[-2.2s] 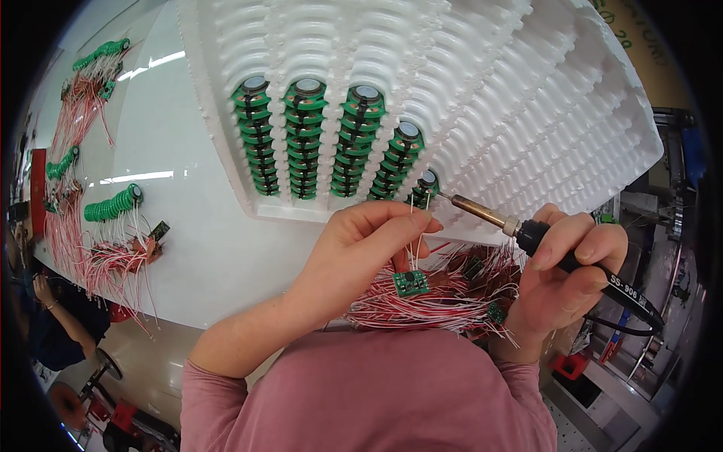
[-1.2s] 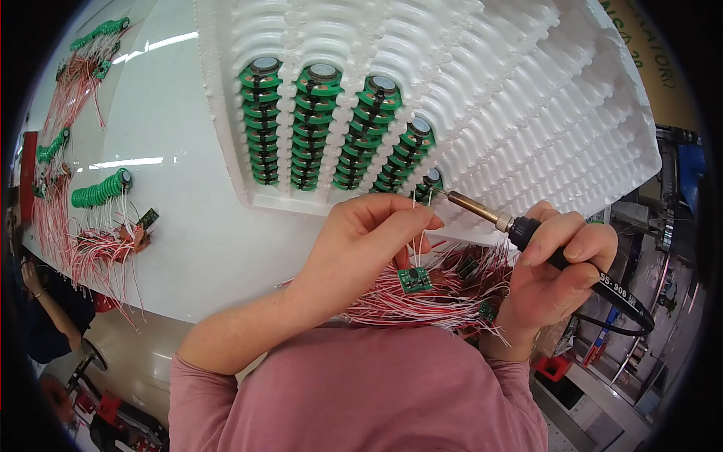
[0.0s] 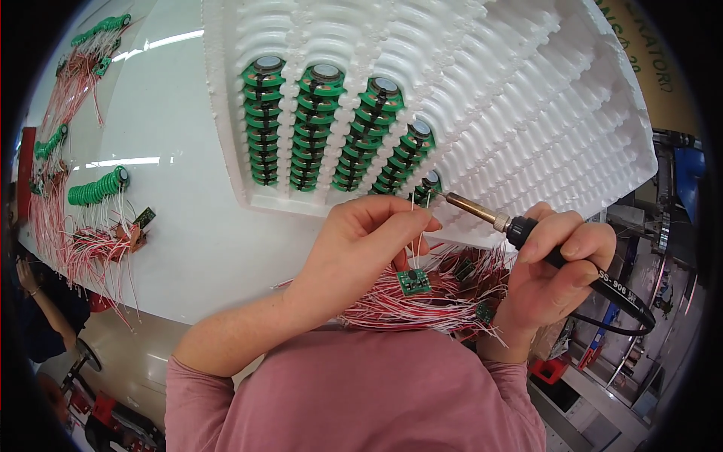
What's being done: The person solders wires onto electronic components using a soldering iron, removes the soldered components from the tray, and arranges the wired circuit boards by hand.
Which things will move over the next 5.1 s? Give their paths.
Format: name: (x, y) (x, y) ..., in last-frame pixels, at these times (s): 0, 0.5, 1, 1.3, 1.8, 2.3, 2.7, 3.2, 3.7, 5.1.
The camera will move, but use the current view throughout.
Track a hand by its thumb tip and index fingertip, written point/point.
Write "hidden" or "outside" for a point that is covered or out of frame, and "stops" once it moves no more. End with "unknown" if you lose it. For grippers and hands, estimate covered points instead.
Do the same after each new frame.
right hand: (597, 285)/(574, 241) (591, 286)/(570, 239) (596, 265)/(569, 224) stops

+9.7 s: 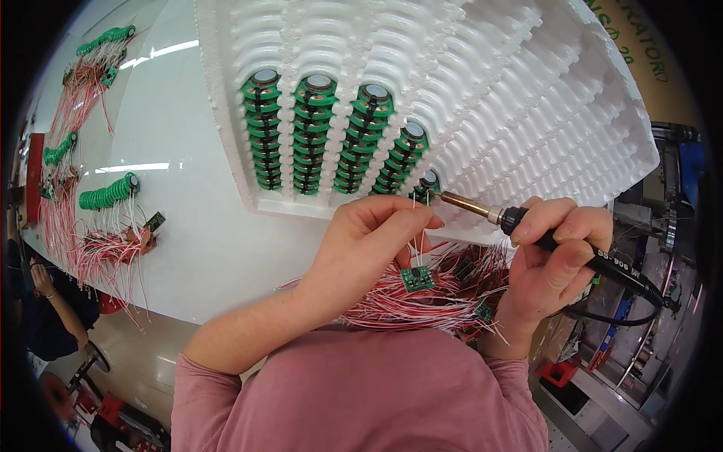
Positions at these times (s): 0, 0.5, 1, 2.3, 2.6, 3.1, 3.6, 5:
black-handled soldering iron: (517, 223) (514, 224) (520, 222) (513, 224) (561, 232) (599, 268) (603, 271) (563, 250)
small green circuit board with wires: (417, 278) (416, 279) (417, 277) (415, 278) (417, 279) (428, 282) (451, 293) (457, 283)
left hand: (422, 213)/(433, 227) (419, 212)/(432, 227) (423, 212)/(432, 228) (420, 212)/(432, 226) (423, 215)/(433, 226) (430, 234)/(429, 212) (450, 242)/(449, 217) (427, 229)/(439, 227)
right hand: (589, 258)/(568, 223) (584, 264)/(563, 227) (594, 266)/(569, 230) (581, 263)/(563, 227) (635, 282)/(602, 238) (629, 300)/(621, 264) (615, 306)/(615, 273) (627, 296)/(597, 244)

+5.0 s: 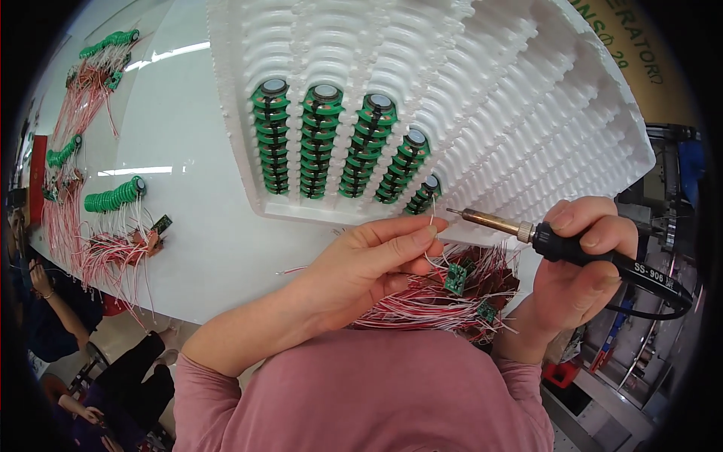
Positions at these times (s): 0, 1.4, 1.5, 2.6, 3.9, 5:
black-handled soldering iron: (554, 243) (506, 217) (507, 217) hidden hidden (506, 216)
small green circuit board with wires: (455, 279) (434, 275) (434, 274) (431, 276) (434, 275) (446, 267)
left hand: (427, 227)/(438, 226) (412, 214)/(433, 219) (411, 213)/(432, 219) (412, 211)/(433, 217) (410, 213)/(432, 218) (412, 206)/(433, 214)
right hand: (615, 283)/(586, 237) (551, 240)/(544, 204) (550, 240)/(543, 203) unknown

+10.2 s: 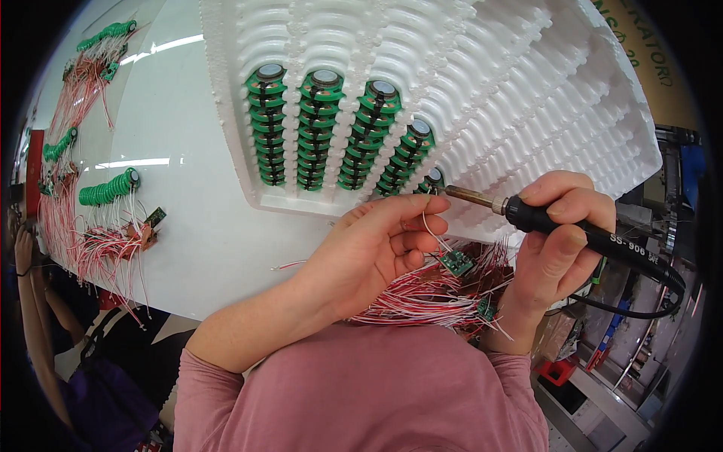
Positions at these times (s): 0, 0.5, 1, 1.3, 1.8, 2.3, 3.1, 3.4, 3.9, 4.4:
black-handled soldering iron: (525, 215) (524, 215) (522, 215) (521, 215) (520, 206) (581, 231) (598, 299) (593, 269) (587, 263) (589, 259)
small green circuit board with wires: (456, 262) (457, 262) (457, 262) (458, 264) (448, 259) (441, 262) (464, 273) (443, 272) stops
left hand: (415, 200)/(436, 206) (415, 200)/(437, 207) (415, 201)/(437, 207) (415, 202)/(438, 209) (405, 194)/(428, 200) (456, 211)/(459, 216) (464, 247)/(463, 251) (453, 244)/(448, 239) (451, 249)/(434, 233) (452, 239)/(442, 226)

